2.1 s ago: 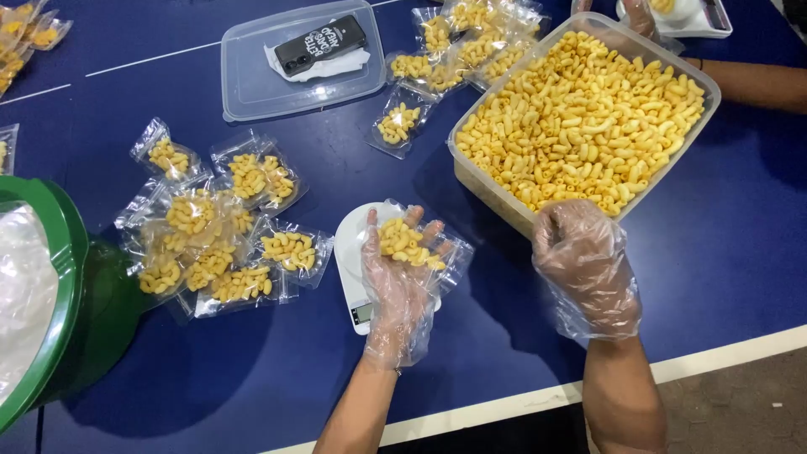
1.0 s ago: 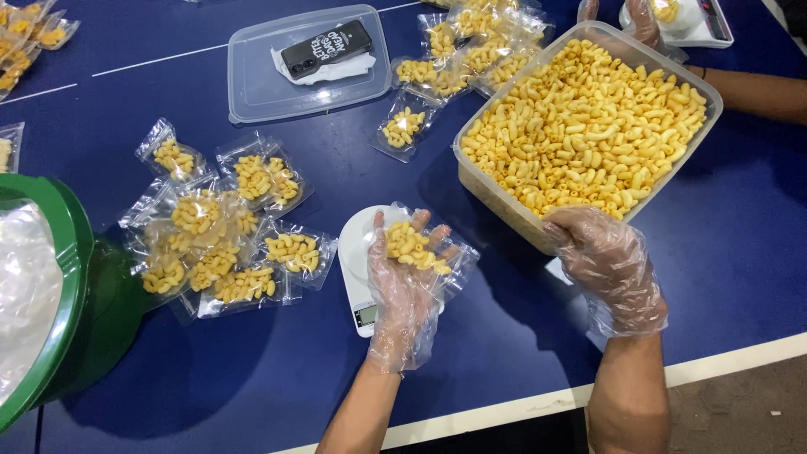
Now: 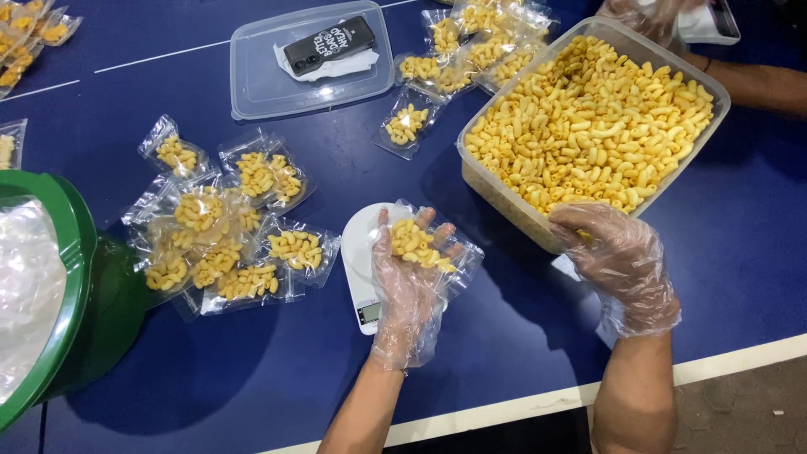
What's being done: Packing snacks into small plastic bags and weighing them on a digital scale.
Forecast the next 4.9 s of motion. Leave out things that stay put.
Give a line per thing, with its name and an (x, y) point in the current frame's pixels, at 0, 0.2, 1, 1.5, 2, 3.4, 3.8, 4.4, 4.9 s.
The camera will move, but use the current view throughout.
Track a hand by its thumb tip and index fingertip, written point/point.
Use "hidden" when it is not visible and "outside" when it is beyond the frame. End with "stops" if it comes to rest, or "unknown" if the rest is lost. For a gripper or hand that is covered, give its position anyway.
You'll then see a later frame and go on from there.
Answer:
small clear plastic bag of yellow snacks: (427, 248) (428, 248) (421, 242) (425, 243) (426, 245) (449, 239) (447, 233) stops
pinch of yellow macaroni snacks: (584, 235) (590, 233) (469, 278) (462, 272) (462, 268) hidden hidden hidden hidden
left hand: (382, 227)/(390, 204) (383, 228)/(391, 205) (369, 223)/(369, 201) (377, 224)/(381, 203) (382, 226)/(382, 204) (393, 226)/(390, 206) (389, 215)/(397, 194) (401, 216)/(409, 193) (391, 218)/(398, 199)
right hand: (552, 226)/(555, 217) (554, 217)/(558, 212) (495, 292)/(481, 278) (484, 288)/(473, 280) (481, 290)/(472, 283) (497, 279)/(485, 255) (490, 261)/(483, 245) (490, 263)/(476, 240) (485, 255)/(486, 244)

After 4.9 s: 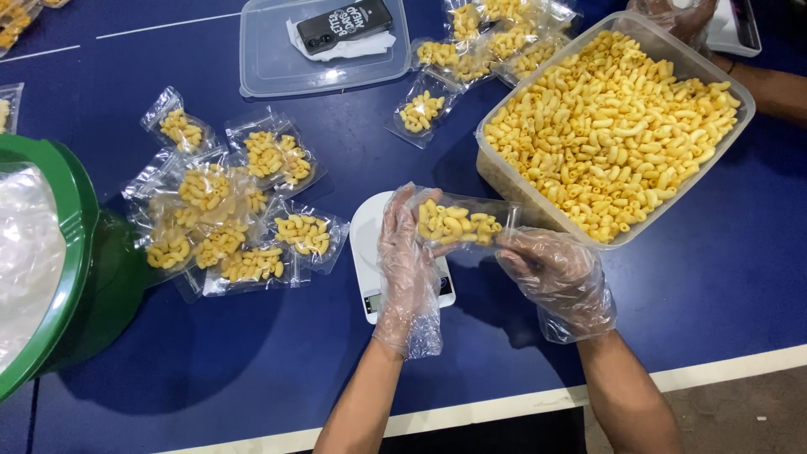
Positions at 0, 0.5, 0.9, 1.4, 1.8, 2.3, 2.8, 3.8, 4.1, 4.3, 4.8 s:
small clear plastic bag of yellow snacks: (463, 223) (474, 224) (471, 232) (479, 245) (480, 243) (471, 242) (463, 242) (463, 232) stops
left hand: (404, 207)/(411, 188) (424, 208)/(435, 188) (423, 204)/(446, 193) (427, 203)/(465, 214) (428, 205)/(465, 208) (411, 203)/(450, 204) (438, 199)/(463, 211) (403, 197)/(442, 204) (407, 193)/(439, 198) (426, 181)/(439, 194) (422, 183)/(444, 192)
right hand: (500, 250)/(502, 239) (525, 251)/(510, 224) (505, 265)/(488, 239) (512, 272)/(515, 254) (516, 263)/(506, 247) (499, 272)/(505, 250) (498, 268)/(489, 249) (509, 255)/(494, 245) (511, 251)/(510, 235) (517, 242)/(501, 230) (512, 240)/(523, 212)

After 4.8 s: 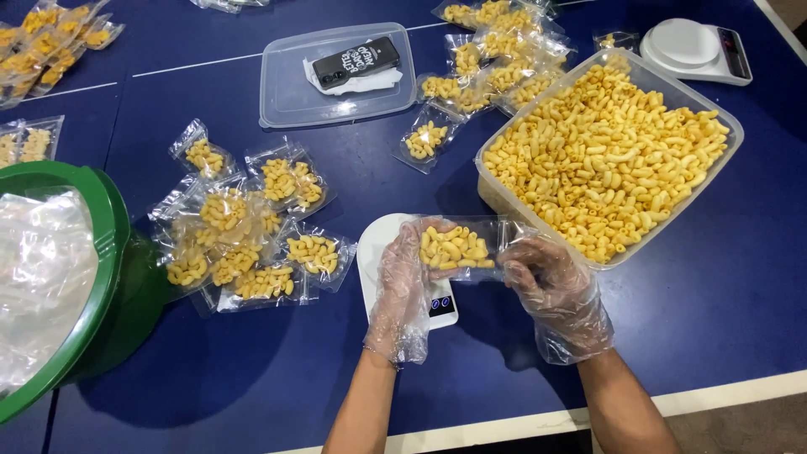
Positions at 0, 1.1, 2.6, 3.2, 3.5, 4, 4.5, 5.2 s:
left hand: (423, 206)/(444, 215) (425, 212)/(451, 224) (408, 225)/(429, 231) (409, 227)/(433, 236) (416, 223)/(438, 231) (418, 209)/(433, 225) (422, 221)/(431, 238) (401, 216)/(445, 223)
right hand: (509, 261)/(518, 234) (500, 277)/(502, 229) (537, 259)/(535, 252) (518, 273)/(486, 258) (521, 269)/(484, 260) (510, 282)/(488, 275) (490, 291)/(467, 276) (496, 280)/(484, 267)

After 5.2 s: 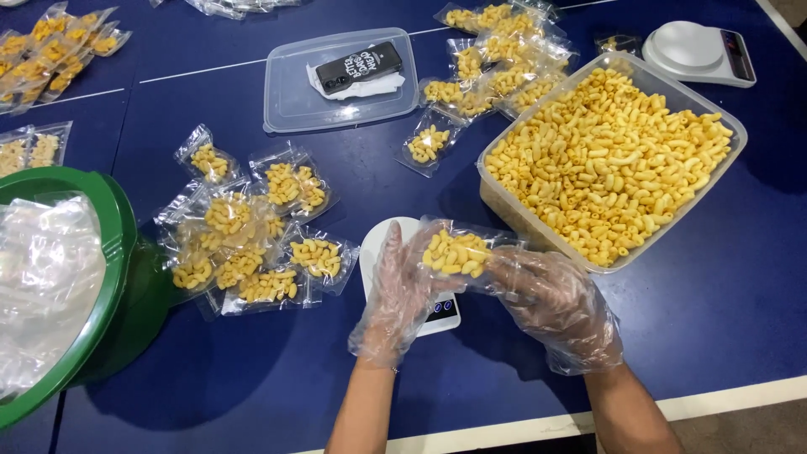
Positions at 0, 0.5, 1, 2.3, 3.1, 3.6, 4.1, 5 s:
small clear plastic bag of yellow snacks: (467, 257) (458, 259) (441, 259) (438, 250) (440, 251) (461, 259) (458, 263) (441, 253)
left hand: (400, 218)/(445, 224) (392, 239)/(436, 213) (408, 244)/(448, 225) (412, 235)/(456, 222) (370, 251)/(467, 221) (446, 238)/(489, 241) (441, 237)/(490, 243) (402, 236)/(469, 229)
right hand: (495, 281)/(483, 268) (480, 292)/(474, 284) (456, 302)/(458, 301) (566, 229)/(568, 246) (590, 233)/(575, 244) (587, 251)/(569, 248) (589, 252)/(571, 247) (581, 251)/(583, 268)

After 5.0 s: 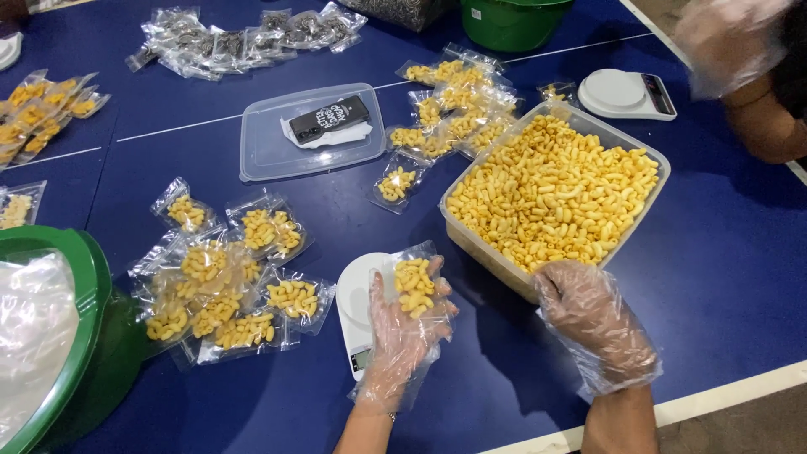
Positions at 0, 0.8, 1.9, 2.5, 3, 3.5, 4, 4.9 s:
small clear plastic bag of yellow snacks: (415, 286) (395, 283) (425, 292) (414, 285) (421, 288) stops
pinch of yellow macaroni snacks: hidden (547, 266) (466, 299) (469, 306) (471, 312) (460, 305) (447, 305) hidden
left hand: (377, 272)/(439, 262) (358, 283)/(415, 255) (410, 310)/(430, 263) (393, 290)/(428, 250) (402, 298)/(426, 254) (412, 297)/(424, 256) (418, 296)/(429, 257) (422, 304)/(431, 259)
right hand: (542, 276)/(545, 292) (539, 262)/(539, 254) (478, 299)/(469, 301) (473, 306)/(469, 296) (478, 306)/(469, 303) (474, 303)/(465, 303) (470, 305)/(461, 302) (454, 341)/(451, 307)

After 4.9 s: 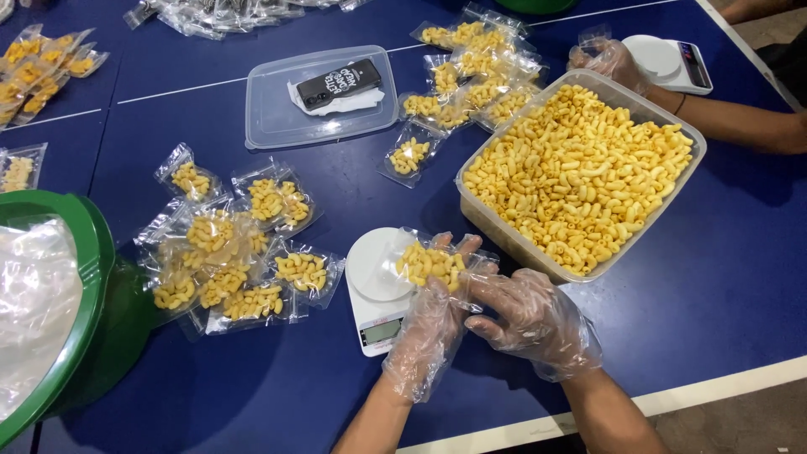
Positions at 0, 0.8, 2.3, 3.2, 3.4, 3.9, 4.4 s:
small clear plastic bag of yellow snacks: (436, 269) (428, 265) (453, 258) stops
left hand: (432, 283)/(442, 237) (434, 289)/(446, 232) (398, 244)/(423, 217) (397, 245)/(416, 219) stops
right hand: (465, 322)/(462, 287) (459, 316)/(447, 283) (489, 283)/(478, 263) (486, 290)/(474, 271) (483, 294)/(471, 271) (493, 286)/(485, 273) (495, 287)/(480, 278)

